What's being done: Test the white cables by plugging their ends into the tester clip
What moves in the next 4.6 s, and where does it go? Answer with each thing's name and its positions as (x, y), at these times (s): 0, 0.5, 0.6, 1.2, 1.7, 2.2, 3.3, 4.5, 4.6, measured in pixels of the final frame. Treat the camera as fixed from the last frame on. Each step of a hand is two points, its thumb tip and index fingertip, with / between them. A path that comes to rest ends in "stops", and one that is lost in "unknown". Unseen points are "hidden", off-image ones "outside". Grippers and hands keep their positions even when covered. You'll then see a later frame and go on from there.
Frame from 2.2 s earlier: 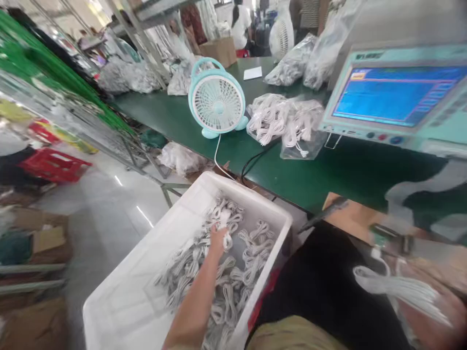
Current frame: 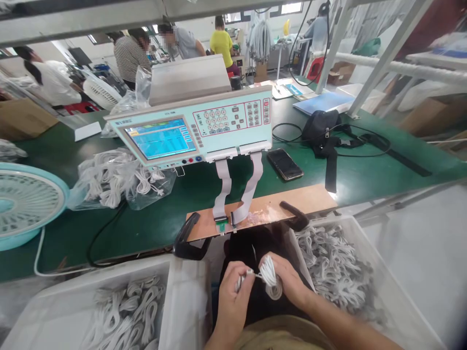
coiled white cable: (269, 275) (245, 306) (247, 306) (235, 253) (235, 251) (235, 250) (237, 261) hidden hidden
coiled white cable: hidden hidden hidden (220, 286) (213, 282) (222, 277) (227, 286) (248, 304) (248, 305)
left hand: (252, 273)/(254, 279) (241, 267)/(241, 271) (241, 265)/(241, 270) (226, 245)/(228, 252) (223, 240)/(226, 252) (223, 237)/(228, 248) (231, 243)/(237, 245) (246, 280)/(244, 268) (246, 276)/(245, 268)
right hand: (270, 261)/(263, 274) (248, 294)/(241, 298) (245, 289)/(242, 297) (233, 237)/(235, 245) (230, 233)/(233, 244) (230, 234)/(232, 243) (231, 246)/(239, 254) (250, 296)/(246, 300) (249, 297)/(245, 297)

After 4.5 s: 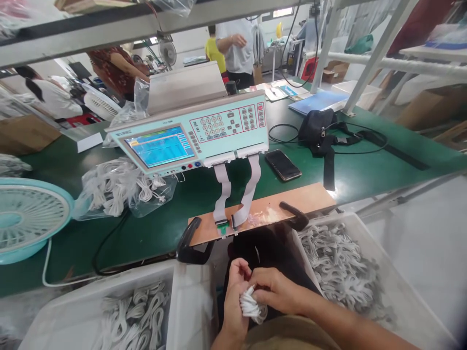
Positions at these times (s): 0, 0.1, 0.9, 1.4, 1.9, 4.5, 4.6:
coiled white cable: (251, 305) (251, 307) (238, 264) (238, 260) (235, 257) (242, 275) (260, 280)
coiled white cable: hidden hidden hidden hidden hidden (220, 270) (233, 277)
coiled white cable: hidden hidden hidden hidden hidden (220, 313) (231, 315)
left hand: (248, 282)/(246, 270) (248, 277)/(247, 269) (236, 248)/(234, 254) (233, 245)/(235, 246) (226, 244)/(232, 246) (227, 278)/(232, 255) (238, 288)/(236, 261)
right hand: (252, 298)/(249, 301) (252, 298)/(248, 299) (240, 245)/(243, 254) (237, 241)/(234, 246) (229, 240)/(232, 248) (236, 248)/(242, 259) (255, 257)/(264, 267)

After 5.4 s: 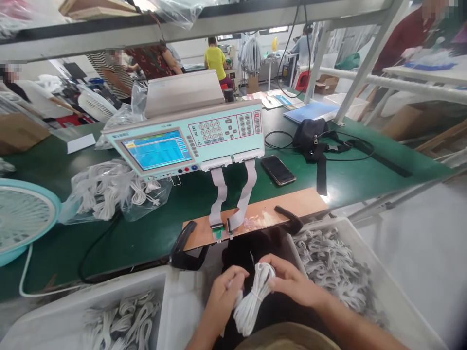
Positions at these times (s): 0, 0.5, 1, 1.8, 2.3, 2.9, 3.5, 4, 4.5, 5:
coiled white cable: (255, 297) (262, 282) (238, 306) (235, 266) (234, 265) (234, 261) (236, 262) (236, 264) hidden hidden
coiled white cable: (238, 297) (233, 287) (230, 288) (226, 289) (214, 288) (216, 288) (219, 290) (221, 292) (235, 287) (250, 281)
left hand: (242, 273)/(247, 280) (246, 273)/(245, 283) (231, 266)/(231, 274) (225, 250)/(226, 256) (225, 250)/(228, 252) (219, 247)/(224, 258) (218, 240)/(223, 252) (223, 241)/(226, 253) (214, 254)/(218, 272) (246, 275)/(247, 270)
right hand: (271, 284)/(261, 272) (261, 293)/(262, 274) (238, 294)/(232, 303) (232, 247)/(236, 253) (227, 245)/(229, 251) (226, 242)/(230, 250) (228, 242)/(226, 250) (226, 245)/(231, 254) (288, 265)/(287, 259) (252, 276)/(253, 267)

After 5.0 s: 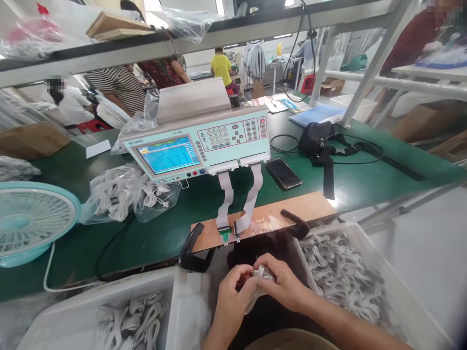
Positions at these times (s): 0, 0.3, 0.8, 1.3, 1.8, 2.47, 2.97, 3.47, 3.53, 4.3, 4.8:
coiled white cable: (257, 285) (259, 304) (247, 289) (252, 284) (249, 277) (233, 281) (233, 278) (235, 278) (233, 281) (233, 278) (234, 276)
left hand: (253, 279)/(254, 274) (254, 278)/(252, 278) (242, 267)/(241, 266) (241, 267)/(239, 271) (240, 260)/(238, 264) (228, 254)/(229, 267) (228, 251)/(229, 263) (228, 248)/(231, 261) (228, 249)/(231, 262) outside outside
right hand: (259, 279)/(260, 271) (257, 273)/(259, 273) (245, 260)/(244, 264) (246, 268)/(240, 269) (239, 248)/(243, 255) (236, 246)/(240, 257) (237, 243)/(243, 256) (237, 243)/(241, 256) (236, 244)/(239, 256) unknown

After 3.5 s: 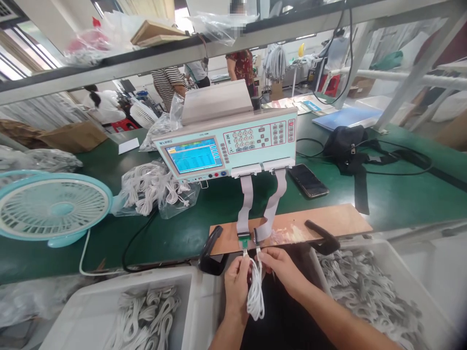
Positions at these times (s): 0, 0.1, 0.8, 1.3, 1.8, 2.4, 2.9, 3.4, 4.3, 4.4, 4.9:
coiled white cable: (255, 290) (253, 292) (253, 289) (253, 287) (255, 290) (279, 326) hidden hidden hidden hidden hidden
coiled white cable: hidden hidden hidden hidden (188, 315) (259, 305) (305, 312) (296, 290) (276, 308) (273, 308) (268, 285)
coiled white cable: hidden hidden hidden hidden outside (246, 348) (272, 341) (280, 323) (258, 330) (257, 331) (254, 315)
left hand: (248, 255)/(249, 270) (248, 256)/(250, 271) outside outside (184, 322)/(185, 303) (264, 287)/(264, 277) (299, 293)/(293, 298) (298, 322)/(291, 312) (267, 287)/(264, 289) (265, 285)/(261, 286) (261, 270)/(259, 271)

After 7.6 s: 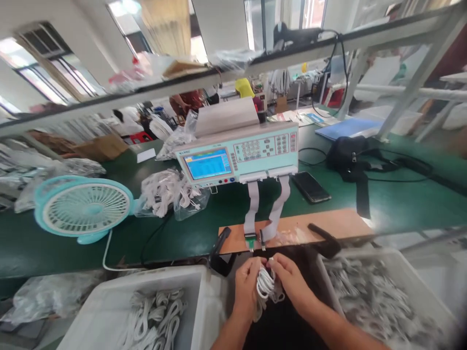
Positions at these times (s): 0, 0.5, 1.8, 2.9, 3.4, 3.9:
coiled white cable: (258, 309) (278, 292) (274, 298) (270, 279) (267, 275) (266, 273)
left hand: (259, 258)/(264, 266) (261, 271)/(265, 296) (274, 300)/(267, 284) (264, 265)/(263, 265) (260, 260)/(264, 265) (257, 256)/(259, 264)
right hand: (272, 260)/(280, 273) (299, 293)/(288, 290) unknown

